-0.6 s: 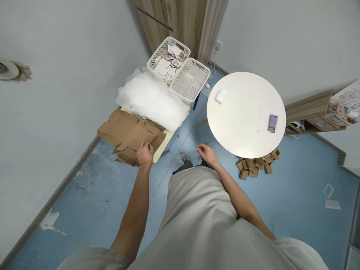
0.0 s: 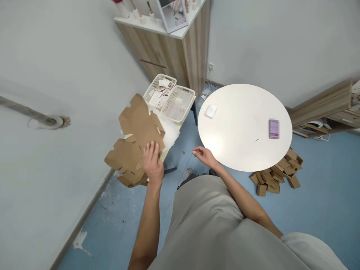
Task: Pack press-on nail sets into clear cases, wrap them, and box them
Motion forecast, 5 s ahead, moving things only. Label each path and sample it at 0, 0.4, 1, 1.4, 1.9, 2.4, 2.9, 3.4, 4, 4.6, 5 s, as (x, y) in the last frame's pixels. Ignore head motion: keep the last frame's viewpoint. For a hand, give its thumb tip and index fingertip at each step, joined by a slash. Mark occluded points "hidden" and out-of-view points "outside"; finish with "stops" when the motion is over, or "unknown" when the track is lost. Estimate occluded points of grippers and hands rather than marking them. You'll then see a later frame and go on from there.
brown cardboard mailer box: (142, 127) (241, 117) (243, 132) (240, 132) stops
left hand: (155, 157)/(158, 142) (219, 143)/(233, 136) (230, 153)/(234, 149) (221, 150)/(223, 143) (219, 146)/(223, 142) (220, 142)/(222, 133) (221, 142)/(224, 136) (227, 139)/(225, 136) (223, 141)/(224, 140) stops
right hand: (193, 152)/(193, 152) (247, 134)/(244, 135) (252, 145)/(251, 144) (242, 134)/(244, 132) (234, 140)/(241, 134) (234, 151)/(239, 139) (235, 150)/(239, 137) (234, 150)/(238, 136) (233, 150)/(238, 136) (248, 149)/(246, 150) (241, 146)/(241, 147)

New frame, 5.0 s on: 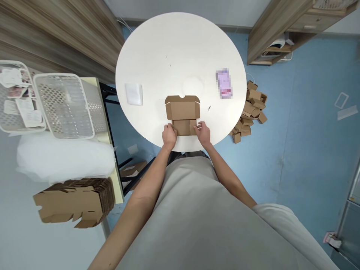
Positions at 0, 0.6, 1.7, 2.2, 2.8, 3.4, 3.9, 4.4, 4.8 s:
brown cardboard mailer box: (183, 116) (182, 114) (179, 109) (179, 109) (179, 109) (179, 109) (179, 109) (179, 109) (180, 114)
white bubble-wrapped case: (134, 94) (134, 94) (132, 92) (126, 94) (171, 134) (178, 123) stops
left hand: (174, 130)/(174, 127) (172, 128)/(173, 126) (144, 97)/(134, 91) (127, 101)/(124, 95) (165, 139)/(170, 134) (172, 121)/(173, 120) (173, 123)/(174, 123) (165, 109)/(161, 100) (166, 111)/(166, 103)
right hand: (194, 127)/(195, 126) (196, 124)/(195, 126) (194, 132)/(195, 134) (188, 133)/(187, 135) (171, 127)/(172, 130) (182, 122)/(181, 116) (183, 121)/(183, 118) (195, 112)/(198, 111) (191, 112)/(195, 106)

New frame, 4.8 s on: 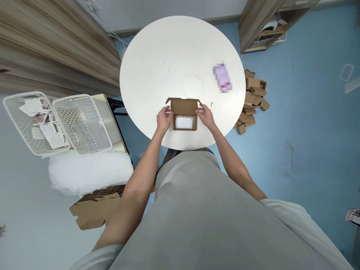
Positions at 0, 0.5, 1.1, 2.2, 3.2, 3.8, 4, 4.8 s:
brown cardboard mailer box: (184, 113) (186, 125) (186, 125) (188, 134) (188, 132) (192, 127) (192, 127) (201, 135)
white bubble-wrapped case: (184, 122) (185, 130) hidden hidden hidden hidden hidden hidden
left hand: (171, 113)/(170, 106) (177, 133)/(169, 121) (175, 132)/(175, 120) (180, 140)/(181, 140) (179, 141)/(179, 136) (183, 129)/(180, 131) (182, 129)/(178, 127) (191, 138)/(189, 137)
right hand: (195, 109)/(197, 103) (197, 131)/(197, 119) (201, 131)/(195, 122) (195, 139)/(196, 142) (199, 139)/(198, 135) (201, 123)/(205, 128) (201, 122)/(205, 126) (213, 133)/(209, 128)

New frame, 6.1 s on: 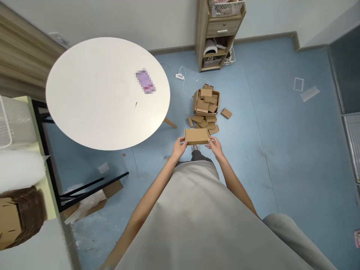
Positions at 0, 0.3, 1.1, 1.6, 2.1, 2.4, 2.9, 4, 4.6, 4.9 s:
brown cardboard mailer box: (197, 136) (213, 123) hidden hidden hidden hidden hidden hidden hidden hidden
clear hinged plastic case: hidden hidden hidden hidden hidden hidden hidden hidden outside (2, 126)
left hand: (187, 140)/(186, 137) (201, 129)/(199, 124) (194, 132)/(194, 131) (150, 141)/(149, 141) (85, 161)/(90, 163) (49, 164)/(56, 165) (12, 157)/(28, 160) outside/(2, 124) outside outside/(9, 125)
right hand: (206, 137)/(208, 138) (224, 129)/(224, 127) (206, 126)/(206, 128) (152, 139)/(156, 137) (81, 162)/(96, 158) (49, 157)/(66, 155) (14, 145)/(36, 146) outside outside outside/(10, 120)

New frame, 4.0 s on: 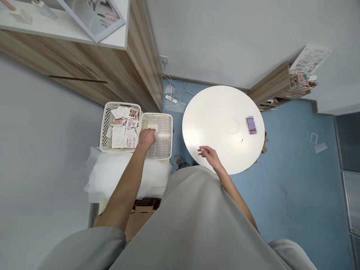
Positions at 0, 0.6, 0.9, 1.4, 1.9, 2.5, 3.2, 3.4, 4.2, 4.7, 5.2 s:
clear hinged plastic case: hidden (191, 144) (209, 148) (220, 155) (220, 160) (220, 155) (219, 151) (220, 150) (225, 147) (229, 150) (230, 152)
left hand: (154, 138)/(155, 131) (194, 145)/(189, 142) (213, 150)/(206, 146) (225, 159)/(216, 147) (223, 163)/(214, 151) (218, 164)/(213, 148) (217, 160)/(214, 150) (217, 159)/(214, 150) (221, 159)/(219, 151) (240, 165)/(237, 155) (234, 159)/(230, 148)
right hand: (200, 148)/(199, 149) (195, 153)/(197, 145) (206, 154)/(209, 144) (221, 164)/(218, 151) (221, 168)/(216, 154) (228, 154)/(224, 152) (224, 141)/(222, 147) (225, 141)/(222, 146) (231, 137)/(225, 140) (224, 136)/(217, 143) unknown

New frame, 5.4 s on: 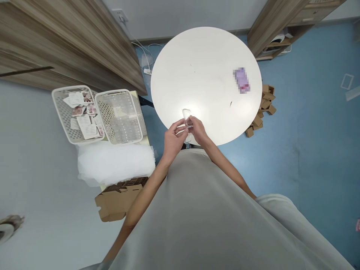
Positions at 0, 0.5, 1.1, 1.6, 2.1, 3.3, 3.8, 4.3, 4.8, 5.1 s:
clear hinged plastic case: (187, 124) (184, 125) (176, 127) (171, 116) (173, 112) stops
press-on nail set card: hidden hidden hidden hidden hidden (82, 109) (85, 112) (148, 119) (170, 124) (174, 125)
left hand: (189, 129)/(185, 119) (181, 127)/(180, 122) (174, 127)/(173, 123) (153, 129)/(152, 125) (135, 135)/(135, 132) (91, 105)/(82, 106) (100, 117)/(77, 110) (148, 126)/(139, 114) (171, 131)/(165, 118) (175, 130)/(168, 118)
right hand: (189, 111)/(188, 122) (182, 126)/(183, 120) (178, 124)/(180, 124) (171, 113)/(175, 115) (175, 108)/(177, 108) (130, 124)/(139, 123) (131, 122)/(139, 121) (152, 119)/(159, 121) (173, 120)/(177, 123) (177, 120)/(180, 123)

